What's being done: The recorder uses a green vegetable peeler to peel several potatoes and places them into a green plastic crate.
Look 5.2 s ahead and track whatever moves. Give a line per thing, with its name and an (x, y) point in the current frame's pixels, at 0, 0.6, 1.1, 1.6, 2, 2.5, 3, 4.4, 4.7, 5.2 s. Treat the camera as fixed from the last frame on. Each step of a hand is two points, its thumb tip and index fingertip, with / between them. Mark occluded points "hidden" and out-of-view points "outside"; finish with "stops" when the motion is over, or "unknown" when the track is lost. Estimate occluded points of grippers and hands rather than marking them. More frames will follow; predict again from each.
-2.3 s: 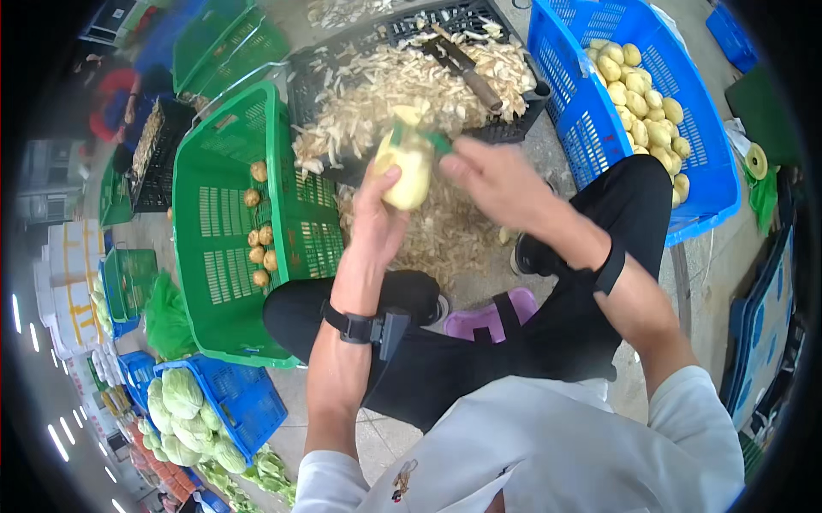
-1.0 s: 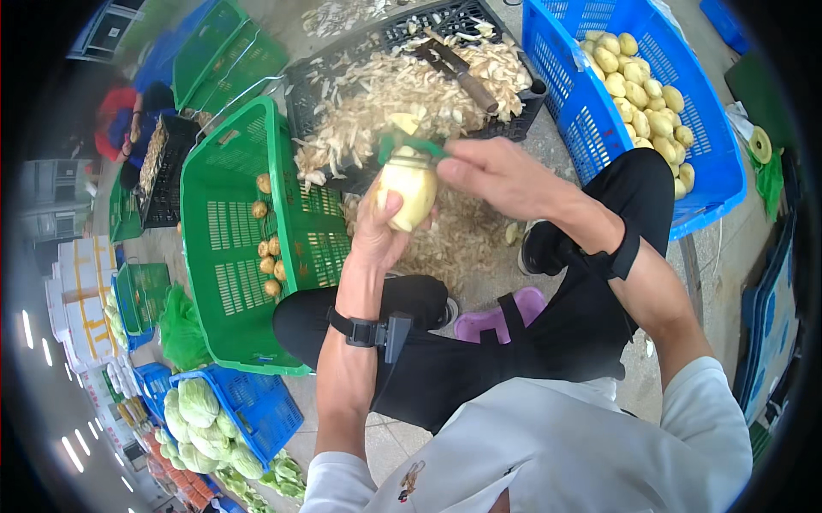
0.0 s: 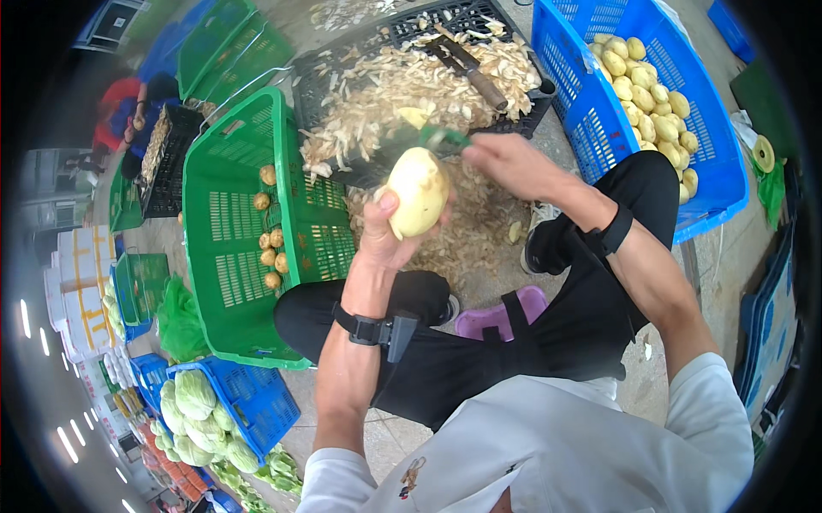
green vegetable peeler: (443, 136) (428, 129) (439, 117) (400, 157) (410, 152) (434, 124) (398, 149) (454, 103) (448, 137) (561, 112)
large pale potato: (416, 191) (405, 171) (408, 178) (405, 187) (405, 184) (405, 177) (395, 175) (399, 178) (429, 169) (537, 99)
left hand: (384, 190)/(437, 170) (393, 175)/(419, 160) (415, 184)/(414, 159) (412, 185)/(411, 156) (416, 185)/(410, 154) (418, 186)/(403, 153) (417, 183)/(394, 156) (373, 165)/(414, 151) (387, 175)/(400, 159) (409, 199)/(419, 154)
right hand: (462, 148)/(476, 160) (450, 151)/(469, 165) (462, 152)/(481, 166) (431, 175)/(450, 178) (438, 174)/(457, 180) (453, 146)/(471, 161) (427, 174)/(448, 181) (445, 139)/(459, 146) (428, 170)/(431, 157) (579, 93)/(525, 92)

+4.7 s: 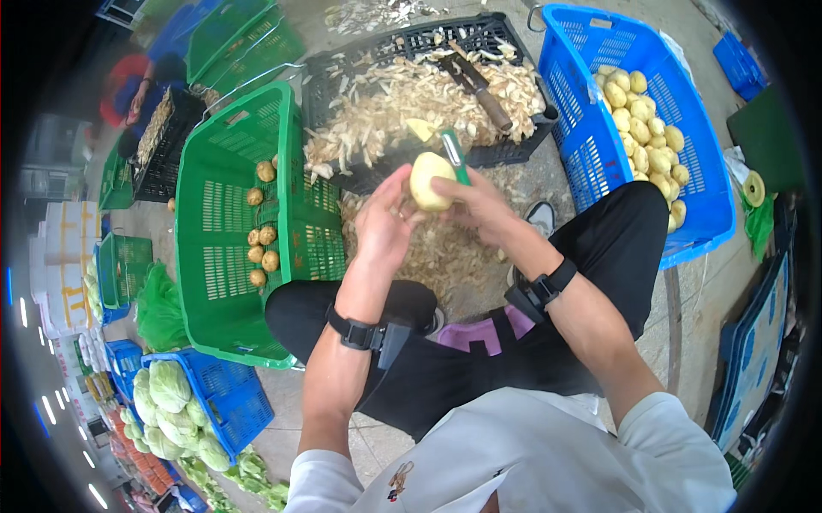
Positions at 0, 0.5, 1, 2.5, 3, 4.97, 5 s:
green vegetable peeler: (453, 151) (565, 138) (618, 127) (493, 115) (440, 127) (454, 158) (461, 154)
large pale potato: (432, 181) (543, 124) hidden hidden hidden hidden hidden
oval yellow potato: hidden hidden hidden (330, 202) (206, 223) (395, 198) (395, 197)
left hand: (390, 182)/(403, 168) (407, 208)/(421, 166) (446, 203)/(478, 160) (340, 204)/(323, 206) (183, 223)/(208, 199) (367, 184)/(401, 179) (369, 183)/(404, 178)
right hand: (432, 181)/(434, 169) (583, 121)/(533, 115) (612, 94)/(596, 85) (481, 140)/(489, 129) (452, 143)/(445, 159) (457, 191)/(469, 199) (473, 182)/(483, 193)

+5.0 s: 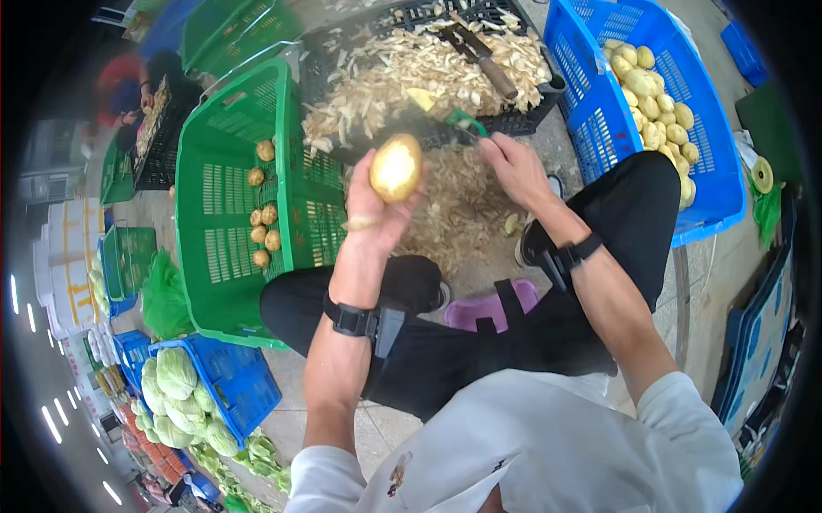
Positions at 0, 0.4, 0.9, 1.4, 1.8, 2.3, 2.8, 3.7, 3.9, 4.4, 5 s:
green vegetable peeler: (464, 122) (462, 118) (411, 145) (398, 175) (402, 165) (397, 178) (417, 138) (450, 123) (409, 131) (431, 124) (436, 128)
left hand: (368, 154)/(404, 148) (379, 151)/(417, 149) (371, 142)/(416, 145) (365, 148)/(405, 146) (367, 149)/(404, 145) (366, 155)/(401, 149) (374, 149)/(407, 151) (373, 149)/(408, 150) (364, 154)/(407, 151) (360, 148)/(403, 143) (362, 136)/(404, 135)
right hand: (476, 150)/(488, 162) (476, 136)/(490, 149) (442, 160)/(458, 174) (423, 187)/(443, 186) (425, 182)/(445, 185) (423, 188)/(434, 189) (436, 159)/(451, 168) (459, 141)/(474, 158) (438, 151)/(451, 168) (446, 145)/(460, 164) (451, 150)/(462, 163)

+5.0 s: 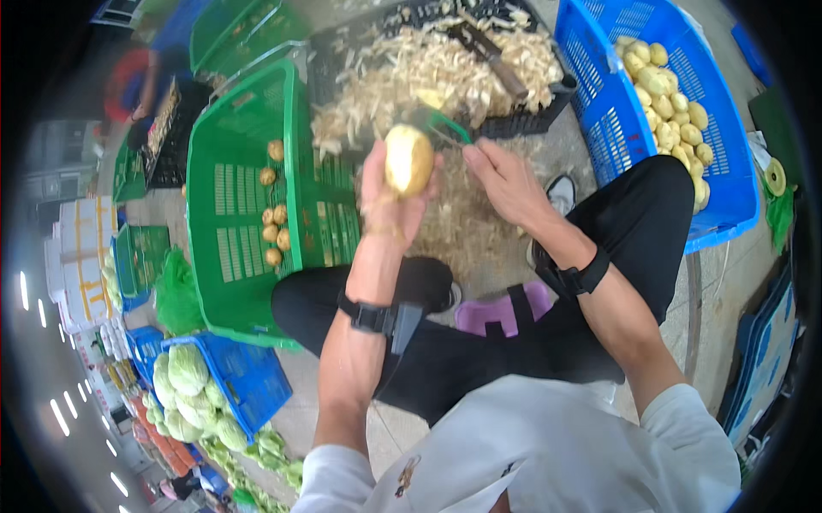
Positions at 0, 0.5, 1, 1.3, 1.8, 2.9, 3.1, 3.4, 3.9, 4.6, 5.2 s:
green vegetable peeler: (448, 127) (470, 117) (415, 167) (448, 127) (437, 142) (437, 131) (425, 137) (425, 131) (428, 154) (472, 119) (451, 128)
left hand: (373, 136)/(416, 135) (391, 147)/(427, 147) (380, 148)/(419, 148) (379, 147)/(425, 149) (383, 150)/(419, 148) (387, 147)/(416, 144) (385, 146)/(418, 145) (382, 148)/(415, 146) (381, 149)/(415, 144) (389, 148)/(430, 145) (384, 149)/(418, 144)
right hand: (464, 151)/(475, 164) (479, 146)/(491, 159) (447, 170)/(465, 180) (469, 149)/(483, 168) (463, 164)/(479, 174) (461, 153)/(475, 166) (456, 157)/(469, 167) (456, 150)/(470, 165) (452, 178)/(469, 183) (473, 143)/(485, 158) (467, 154)/(482, 170)

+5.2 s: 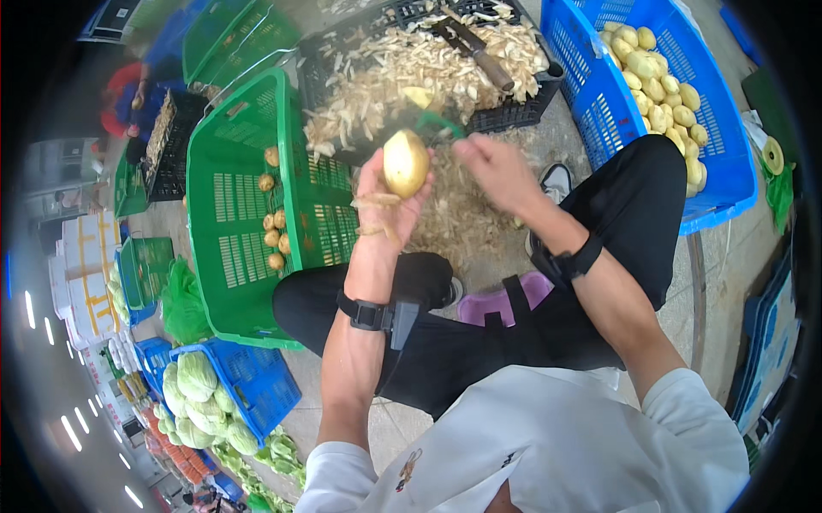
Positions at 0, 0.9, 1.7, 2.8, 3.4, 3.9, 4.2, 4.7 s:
green vegetable peeler: (441, 124) (422, 125) (426, 129) (438, 126) (467, 107) (448, 109) (433, 112) (421, 136)
oval yellow potato: (405, 163) (402, 166) (408, 168) (398, 171) (400, 147) (435, 162) (406, 149) (420, 167)
left hand: (375, 149)/(408, 142) (364, 150)/(406, 143) (371, 149)/(414, 146) (370, 155)/(405, 152) (379, 149)/(392, 134) (407, 139)/(434, 133) (410, 157)/(411, 130) (430, 178)/(426, 151)
right hand: (457, 149)/(474, 164) (445, 149)/(459, 164) (446, 147)/(465, 160) (453, 158)/(465, 164) (464, 132)/(467, 145) (445, 149)/(446, 120) (465, 134)/(471, 137) (460, 147)/(476, 152)

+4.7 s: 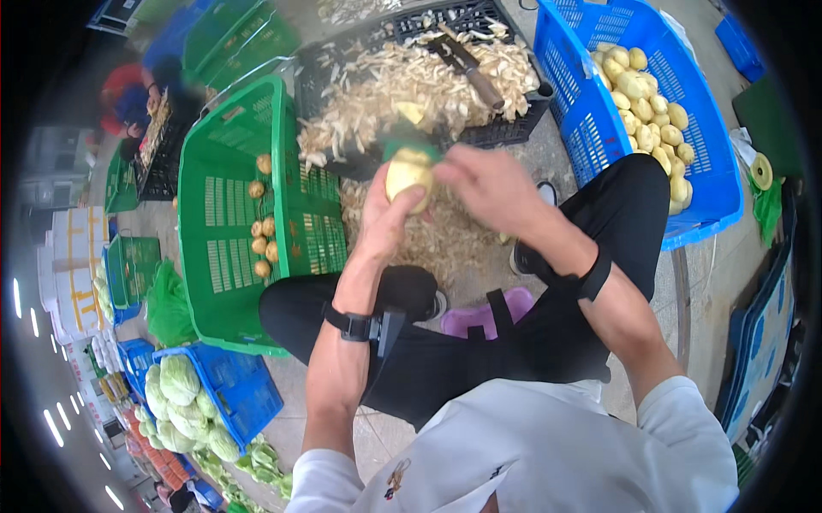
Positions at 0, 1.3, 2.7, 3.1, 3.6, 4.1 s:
green vegetable peeler: (411, 150) (424, 147) (435, 142) (463, 124) (454, 125) (396, 162)
left hand: (418, 191)/(415, 165) (402, 183)/(401, 156) (393, 189)/(398, 158) (394, 175)/(400, 150) (385, 170)/(402, 152) (373, 166)/(401, 154)
right hand: (449, 162)/(463, 168) (454, 164)/(468, 169) (458, 153)/(472, 163) (474, 141)/(486, 152) (461, 150)/(472, 162) (433, 168)/(451, 175)

